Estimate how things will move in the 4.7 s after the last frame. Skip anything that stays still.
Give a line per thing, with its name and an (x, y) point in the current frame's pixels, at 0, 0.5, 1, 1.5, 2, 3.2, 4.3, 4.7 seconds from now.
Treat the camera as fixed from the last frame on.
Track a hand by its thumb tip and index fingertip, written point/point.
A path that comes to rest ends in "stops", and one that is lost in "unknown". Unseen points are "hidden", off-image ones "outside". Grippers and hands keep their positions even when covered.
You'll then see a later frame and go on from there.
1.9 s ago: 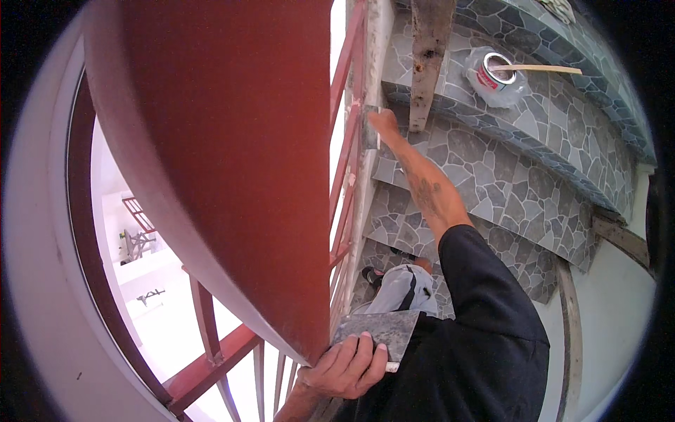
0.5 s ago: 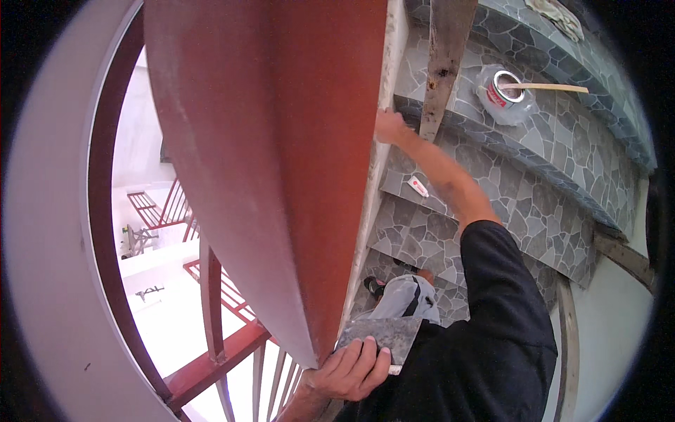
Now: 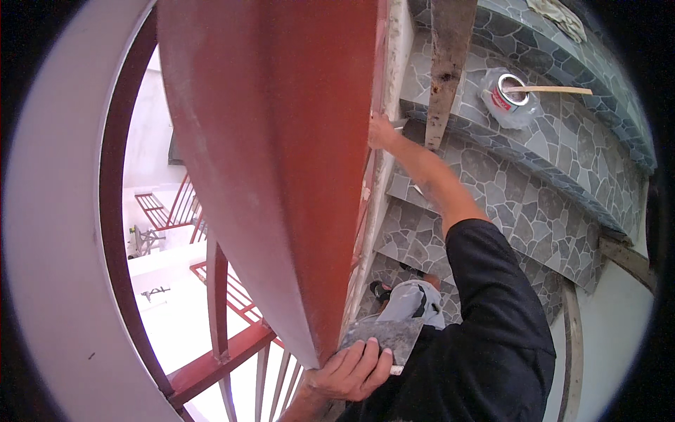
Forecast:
metal putty scraper with wooden grip: (394, 127) (408, 119) (422, 112) hidden hidden (409, 114) (396, 158) (390, 175)
left hand: (377, 360)/(383, 351) (385, 358)/(392, 350) (392, 360)/(393, 348) (386, 359)/(391, 351) stops
right hand: (371, 136)/(369, 130) (385, 114)/(384, 112) (385, 118)/(388, 114) (386, 133)/(387, 125) (383, 116)/(382, 114) (380, 125)/(380, 122) (386, 134)/(384, 132) (388, 156)/(389, 154)

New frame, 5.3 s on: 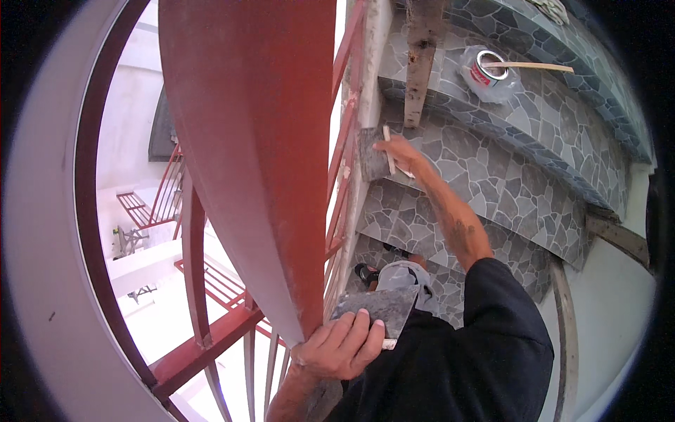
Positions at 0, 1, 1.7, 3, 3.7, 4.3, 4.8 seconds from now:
metal putty scraper with wooden grip: (376, 314) (370, 316) (373, 313) (376, 305) (365, 295) (359, 269) (362, 270)
metal putty scraper with wooden grip: (376, 153) (375, 140) (368, 126) (389, 176) (452, 274) (496, 319) (496, 334)
left hand: (378, 334)/(376, 321) (369, 335)/(372, 326) (370, 331)/(373, 322) (369, 324)/(375, 312) (358, 292)/(368, 288) (349, 273)/(359, 268) (350, 280)/(353, 272)
right hand: (374, 145)/(372, 146) (355, 115)/(362, 109) (351, 111)/(356, 106) (389, 169)/(382, 167) (460, 275)/(449, 260) (503, 321)/(497, 309) (505, 336)/(499, 322)

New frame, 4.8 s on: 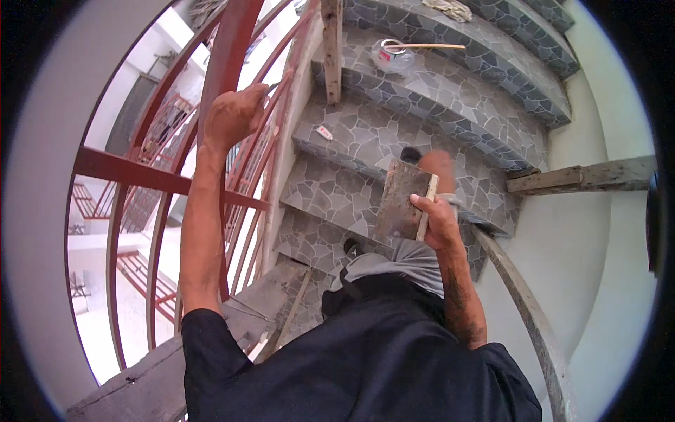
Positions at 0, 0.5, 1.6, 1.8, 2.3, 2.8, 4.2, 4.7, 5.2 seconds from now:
metal putty scraper with wooden grip: (268, 91) (320, 219) (299, 200) (300, 196) (301, 202) (298, 214) (285, 212) (287, 197) (304, 199)
metal putty scraper with wooden grip: (406, 203) (382, 172) (329, 212) (321, 223) (365, 174) (338, 193) (352, 189) (353, 182) (349, 192)
left hand: (259, 101)/(262, 90) (309, 211)/(309, 205) (289, 204)/(293, 194) (296, 205)/(301, 193) (281, 197)/(287, 187) (280, 209)/(293, 201) (271, 201)/(275, 185) (269, 190)/(267, 177) (288, 189)/(292, 177)
right hand: (415, 197)/(406, 192) (388, 193)/(380, 183) (344, 223)/(321, 210) (338, 240)/(310, 233) (371, 178)/(344, 165) (353, 198)/(327, 191) (360, 207)/(335, 192) (352, 171)/(349, 169) (344, 166)/(337, 170)

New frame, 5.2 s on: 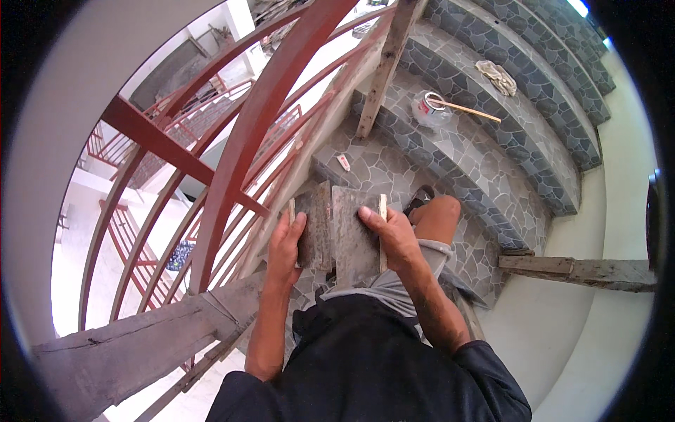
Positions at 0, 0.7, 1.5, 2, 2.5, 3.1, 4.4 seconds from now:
metal putty scraper with wooden grip: (313, 226) (324, 228) (288, 210) (282, 216) (283, 257) (251, 258) (316, 256)
metal putty scraper with wooden grip: (358, 234) (366, 230) (338, 209) (336, 232) (323, 204) (324, 210) (372, 264)
left hand: (302, 212)/(308, 202) (310, 211)/(321, 206) (274, 194)/(279, 180) (276, 205)/(265, 197) (273, 246)/(266, 235) (244, 250)/(233, 247) (301, 248)/(308, 245)
right hand: (361, 209)/(352, 209) (365, 202)/(359, 204) (368, 240)/(354, 222) (348, 254)/(321, 230) (343, 217)/(320, 199) (323, 222)/(313, 212) (368, 248)/(370, 247)

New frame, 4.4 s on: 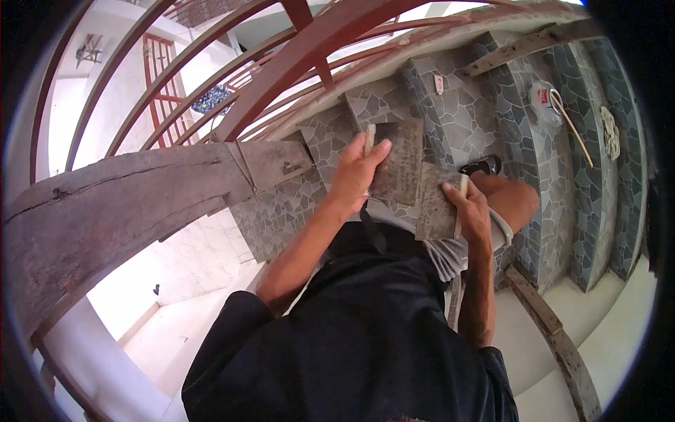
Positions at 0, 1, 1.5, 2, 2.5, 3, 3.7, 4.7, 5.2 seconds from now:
metal putty scraper with wooden grip: (395, 161) (390, 189) (382, 177) (384, 172) (382, 153) (383, 152) (423, 144) (430, 135) (426, 124)
metal putty scraper with wooden grip: (440, 203) (416, 202) (411, 183) (426, 186) (431, 178) (428, 172) (446, 171) (454, 161) (459, 153)
left hand: (387, 143)/(391, 144) (385, 178)/(388, 169) (376, 165)/(376, 154) (379, 159)/(377, 149) (375, 139)/(375, 129) (375, 138)/(374, 135) (406, 171)/(438, 144) (416, 154)/(451, 137) (410, 140)/(449, 125)
right hand: (447, 185)/(445, 184) (416, 214)/(406, 187) (417, 196)/(403, 167) (430, 195)/(416, 168) (433, 169)/(426, 171) (429, 173)/(426, 180) (450, 162)/(439, 162) (463, 143)/(455, 139) (469, 139)/(460, 134)

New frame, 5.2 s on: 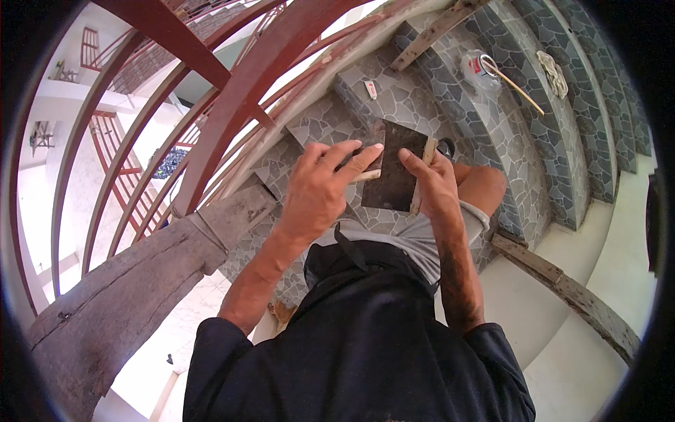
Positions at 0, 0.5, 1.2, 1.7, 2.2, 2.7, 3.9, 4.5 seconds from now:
metal putty scraper with wooden grip: (356, 154) (352, 156) (349, 160) (347, 155) (331, 152) (313, 156) (321, 178) (326, 190)
metal putty scraper with wooden grip: (399, 167) (398, 168) (395, 175) (395, 174) (390, 179) (397, 183) (369, 185) (365, 190)
left hand: (346, 174)/(378, 149) (336, 174)/(372, 151) (333, 176)/(370, 157) (335, 173)/(371, 151) (320, 167)/(354, 143) (314, 177)/(331, 164) (327, 198)/(322, 198) (331, 212)/(329, 212)
right hand: (404, 150)/(395, 146) (403, 153)/(394, 149) (398, 159)/(390, 155) (398, 156)/(391, 152) (393, 162)/(385, 159) (425, 198)/(389, 172) (402, 198)/(364, 176) (399, 201)/(362, 183)

